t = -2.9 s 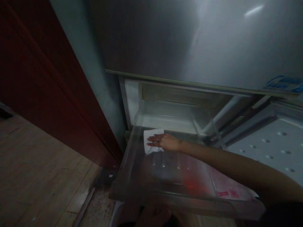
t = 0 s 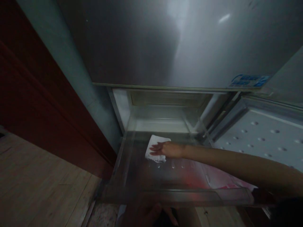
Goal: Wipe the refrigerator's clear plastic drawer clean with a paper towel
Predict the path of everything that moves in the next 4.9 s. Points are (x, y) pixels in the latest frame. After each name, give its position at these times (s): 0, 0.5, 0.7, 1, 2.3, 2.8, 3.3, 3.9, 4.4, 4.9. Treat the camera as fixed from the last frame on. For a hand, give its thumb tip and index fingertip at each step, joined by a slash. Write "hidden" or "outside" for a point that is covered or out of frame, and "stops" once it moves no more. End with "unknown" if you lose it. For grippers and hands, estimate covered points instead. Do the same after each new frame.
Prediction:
white paper towel: (158, 149) (155, 158) (155, 139) (155, 126) (155, 127) (157, 145) (157, 165) (155, 125) (157, 151) (157, 170)
right hand: (161, 154)/(151, 156) (158, 162)/(149, 166) (158, 140)/(149, 143) (159, 128)/(149, 128) (159, 128)/(150, 130) (161, 149)/(150, 152) (160, 170)/(152, 177) (161, 127)/(151, 129) (161, 156)/(151, 160) (159, 173)/(149, 178)

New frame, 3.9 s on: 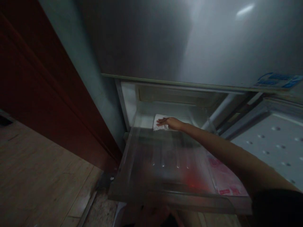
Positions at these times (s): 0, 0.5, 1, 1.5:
white paper towel: (161, 122) (162, 149) (161, 168) (161, 130)
right hand: (167, 125)/(156, 126) (167, 155)/(156, 158) (164, 172)/(153, 176) (165, 129)/(156, 131)

